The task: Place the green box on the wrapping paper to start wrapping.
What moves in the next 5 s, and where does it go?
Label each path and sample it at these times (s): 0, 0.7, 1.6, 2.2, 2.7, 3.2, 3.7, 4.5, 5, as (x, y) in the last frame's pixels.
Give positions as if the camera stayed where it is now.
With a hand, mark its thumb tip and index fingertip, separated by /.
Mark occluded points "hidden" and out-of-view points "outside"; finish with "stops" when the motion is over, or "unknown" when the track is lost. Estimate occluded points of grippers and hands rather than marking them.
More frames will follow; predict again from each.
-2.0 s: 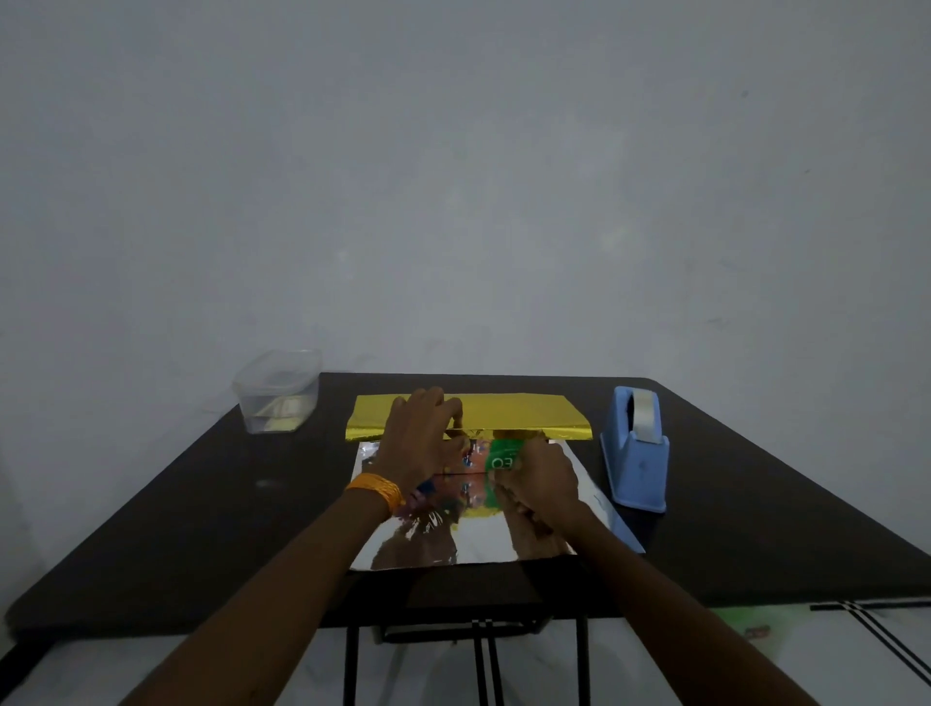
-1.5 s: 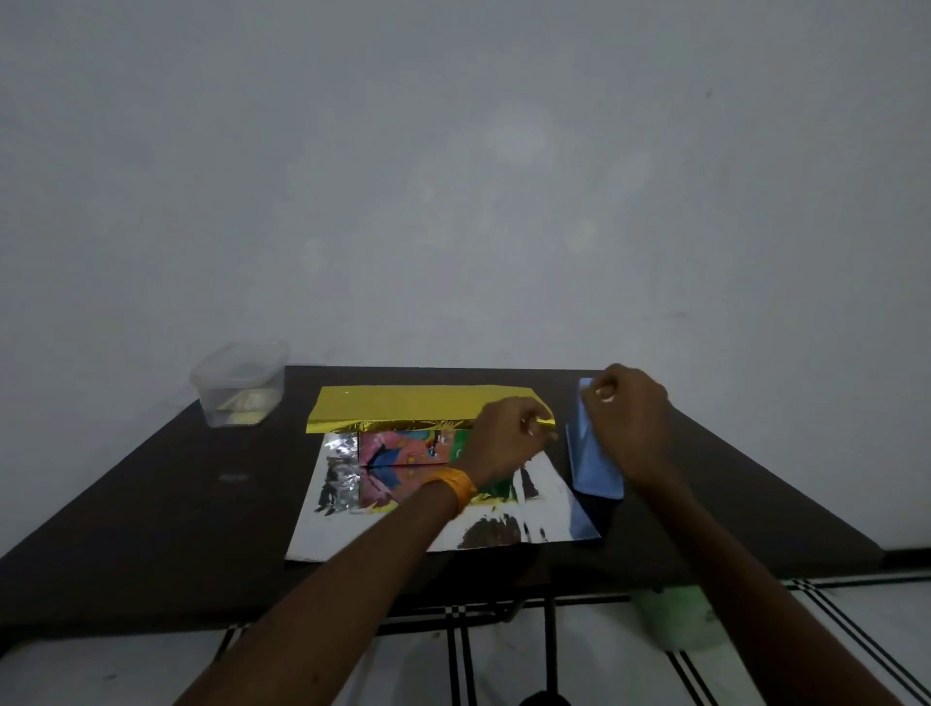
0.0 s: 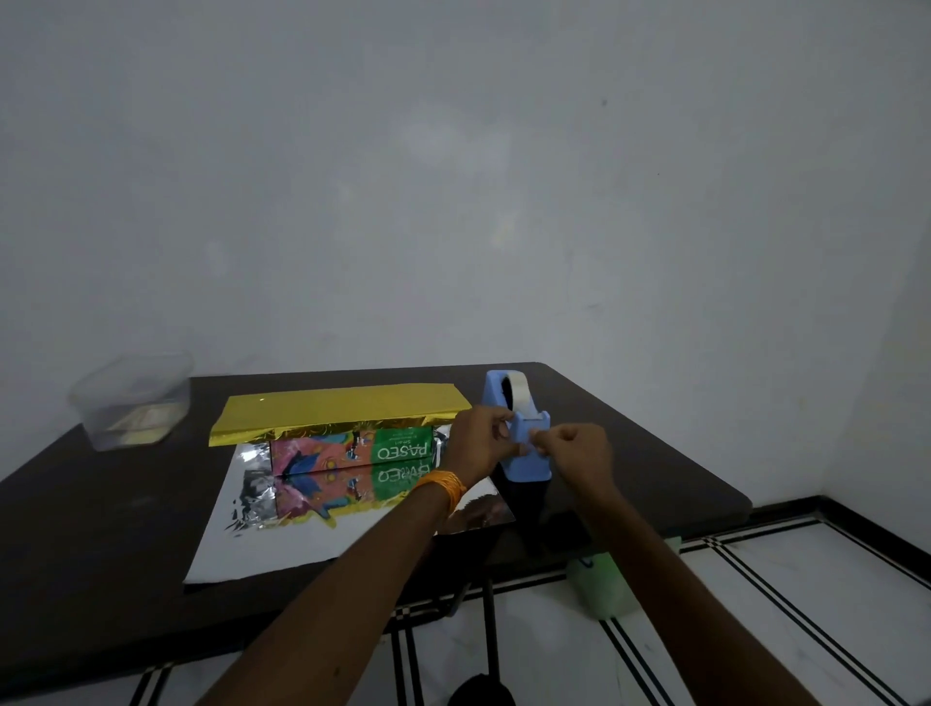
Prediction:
green and pink Paseo tissue box: (355, 447) (359, 448) (362, 455) (369, 451) (369, 450) (352, 450) (352, 450) (352, 450) (335, 450)
gold foil wrapping paper: (346, 410) (382, 404) (371, 408) (376, 406) (385, 406) (343, 410) (343, 410) (343, 410) (351, 408)
blue tape dispenser: (519, 424) (488, 428) (488, 428) (488, 428) (488, 428) (513, 424) stops
piece of clear tape: (529, 438) (410, 446) (394, 429) (403, 424) hidden hidden hidden hidden hidden
piece of clear tape: hidden hidden hidden hidden hidden hidden hidden (539, 453) (315, 400)
left hand: (525, 448)/(511, 423) (376, 419)/(374, 404) (374, 425)/(371, 413) (373, 428)/(371, 418) (379, 422)/(376, 407) (530, 439)/(507, 435) (528, 436)/(505, 435) (491, 437)/(490, 418) (278, 430)/(278, 416)
right hand: (534, 436)/(543, 454) (411, 443)/(416, 455) (392, 428)/(419, 438) (398, 430)/(446, 423) (468, 412)/(492, 416) (526, 405)/(531, 422) (528, 396)/(531, 408) (544, 453)/(550, 476) (324, 454)/(310, 395)

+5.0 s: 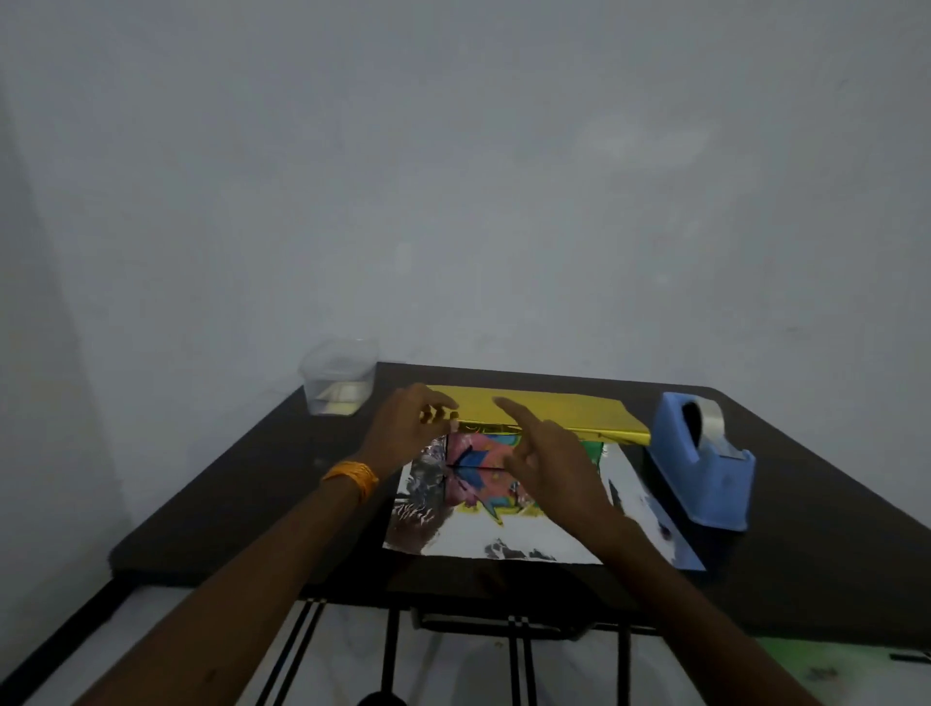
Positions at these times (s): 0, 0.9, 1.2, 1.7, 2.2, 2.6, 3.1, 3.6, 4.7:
green and pink Paseo tissue box: (502, 450) (471, 458) (487, 458) (499, 460) (501, 461) (515, 459) (517, 458) (515, 452) (476, 486)
gold foil wrapping paper: (524, 412) (527, 412) (481, 412) (477, 411) (478, 412) (489, 411) (491, 408) (506, 410) (480, 427)
piece of clear tape: (498, 400) (457, 386) (487, 397) (486, 423) hidden hidden hidden hidden hidden
left hand: (457, 423)/(456, 409) (446, 429)/(450, 412) (447, 429)/(450, 416) (463, 433)/(451, 422) (454, 439)/(450, 425) (457, 451)/(452, 401) (466, 438)/(471, 411) (467, 385)/(469, 376) (473, 362)/(446, 415)
right hand: (501, 453)/(495, 394) (460, 426)/(461, 374) (473, 421)/(492, 387) (477, 435)/(488, 422) (478, 440)/(492, 421) (500, 452)/(496, 417) (509, 453)/(499, 418) (534, 405)/(537, 401) (482, 402)/(510, 418)

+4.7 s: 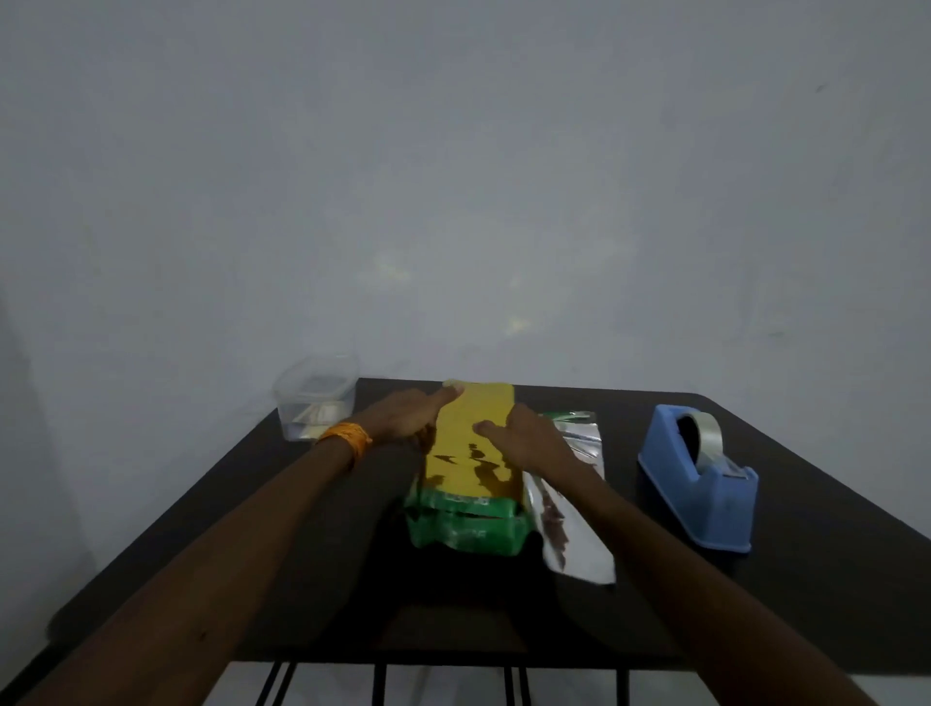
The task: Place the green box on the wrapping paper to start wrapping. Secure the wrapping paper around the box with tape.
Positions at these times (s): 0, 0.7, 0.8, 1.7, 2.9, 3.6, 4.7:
gold foil wrapping paper: (470, 451) (465, 486) (466, 490) (469, 492) (461, 464) (467, 478) (474, 470)
left hand: (461, 381)/(433, 438) (434, 364)/(434, 412) (438, 366)/(436, 406) (406, 434)/(403, 410) (352, 413)/(365, 394) (439, 441)/(435, 408) (446, 486)/(451, 440)
right hand: (472, 424)/(501, 440) (502, 494)/(476, 439) (507, 497)/(471, 438) (511, 437)/(515, 433) (546, 416)/(540, 412) (514, 433)/(510, 418) (491, 479)/(492, 446)

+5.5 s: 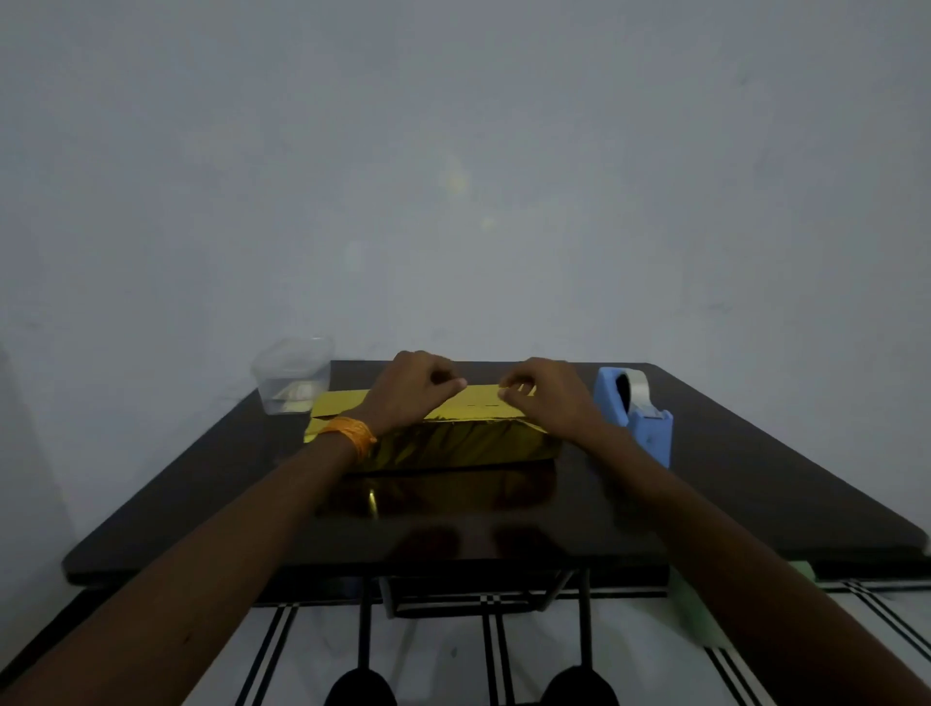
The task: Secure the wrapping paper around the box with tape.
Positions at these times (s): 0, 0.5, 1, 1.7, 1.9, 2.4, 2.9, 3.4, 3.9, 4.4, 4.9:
gold foil wrapping paper: (458, 422) (432, 425) (432, 425) (432, 425) (432, 425) (432, 425) (436, 419) stops
piece of clear tape: hidden hidden hidden (656, 419) (653, 427) (622, 392) (436, 363) (440, 377) (445, 374) (447, 365) (440, 392)
left hand: (465, 380)/(460, 385) (638, 431)/(619, 418) (655, 439)/(625, 434) (659, 438)/(624, 436) (655, 439)/(622, 434) (568, 392)/(583, 381) (424, 386)/(424, 382) (427, 398)/(424, 406) (427, 402)/(418, 402) stops
right hand: (502, 393)/(502, 390) (660, 399)/(676, 419) (649, 411)/(655, 415) (659, 420)/(664, 434) (657, 427)/(664, 445) (625, 393)/(620, 387) (442, 435)/(439, 361) (444, 433)/(446, 371) (443, 434)/(448, 371) (451, 366)/(453, 370) (443, 392)/(427, 363)

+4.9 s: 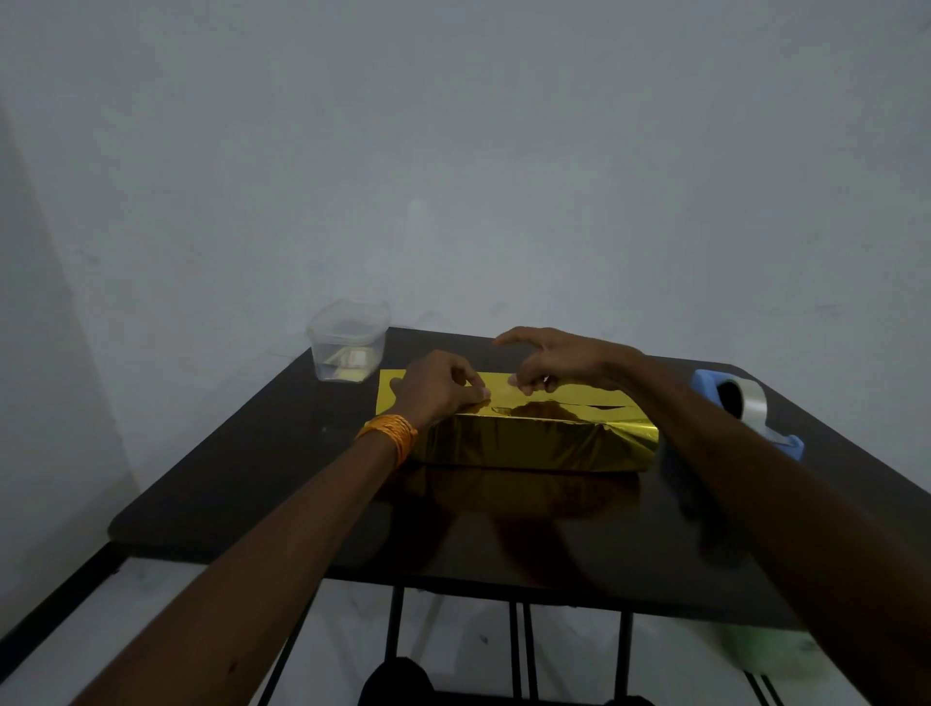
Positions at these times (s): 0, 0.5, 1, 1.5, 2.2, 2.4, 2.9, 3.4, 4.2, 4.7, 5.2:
piece of clear tape: hidden hidden hidden hidden hidden hidden hidden hidden hidden (768, 466) (698, 442)
left hand: (493, 390)/(482, 388) (492, 392)/(481, 391) (489, 392)/(480, 390) (490, 395)/(480, 396) (503, 393)/(477, 392) (496, 393)/(478, 391) (600, 371)/(600, 379) (769, 465)/(730, 457) (771, 464)/(735, 443) (773, 466)/(735, 447) (633, 375)/(639, 368)
right hand: (515, 382)/(497, 345) (504, 391)/(493, 356) (537, 394)/(543, 356) (514, 390)/(535, 352) (542, 390)/(554, 364) (565, 391)/(572, 368) (750, 383)/(740, 402) (766, 424)/(764, 443) (780, 411)/(787, 437) (774, 472)/(783, 492) (697, 438)/(694, 414)

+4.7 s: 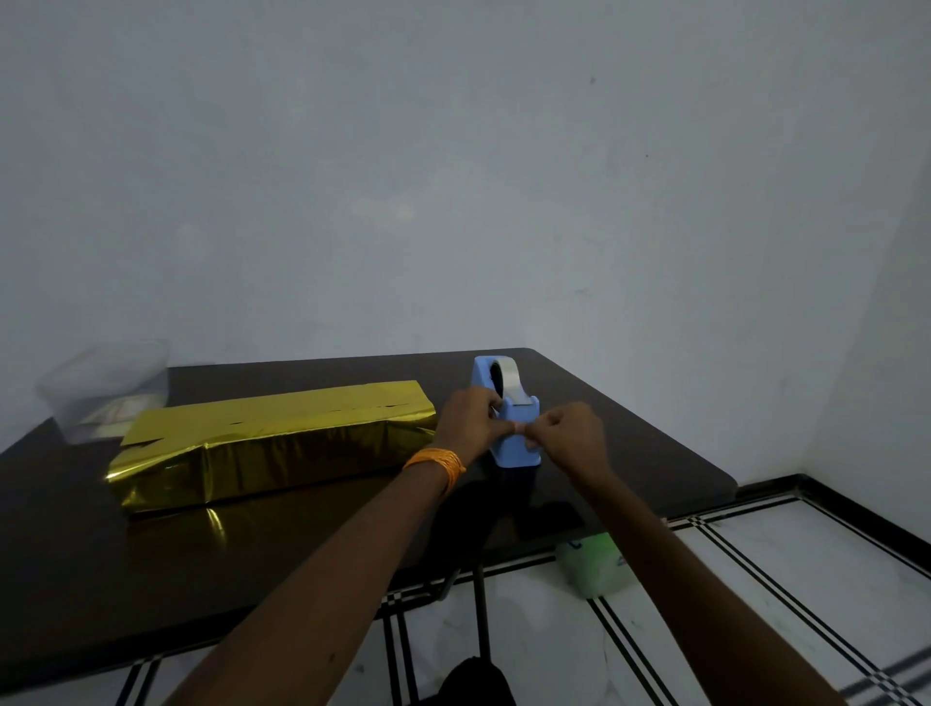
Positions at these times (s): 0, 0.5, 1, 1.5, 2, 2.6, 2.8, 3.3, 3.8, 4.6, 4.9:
gold foil wrapping paper: (276, 441) (276, 441) (295, 435) (292, 439) (294, 441) (299, 440) (298, 441) (304, 440) (297, 438) stops
piece of clear tape: (521, 425) (456, 418) (361, 391) (347, 394) (349, 407) hidden hidden hidden hidden hidden hidden
left hand: (524, 424)/(500, 415) (401, 371)/(406, 365) (324, 401)/(315, 397) (327, 401)/(317, 404) (326, 402)/(317, 405) (327, 406)/(318, 407) (325, 407)/(316, 407) (326, 407)/(318, 406) (325, 403)/(317, 405) (322, 406)/(314, 405) (330, 401)/(328, 401)
right hand: (525, 429)/(533, 443) (454, 415)/(450, 395) (359, 389)/(354, 361) (341, 394)/(335, 367) (340, 408)/(340, 374) (334, 404)/(364, 370) (353, 400)/(380, 376) (346, 402)/(389, 361) (332, 409)/(336, 411) (376, 404)/(388, 393) (466, 368)/(462, 382)

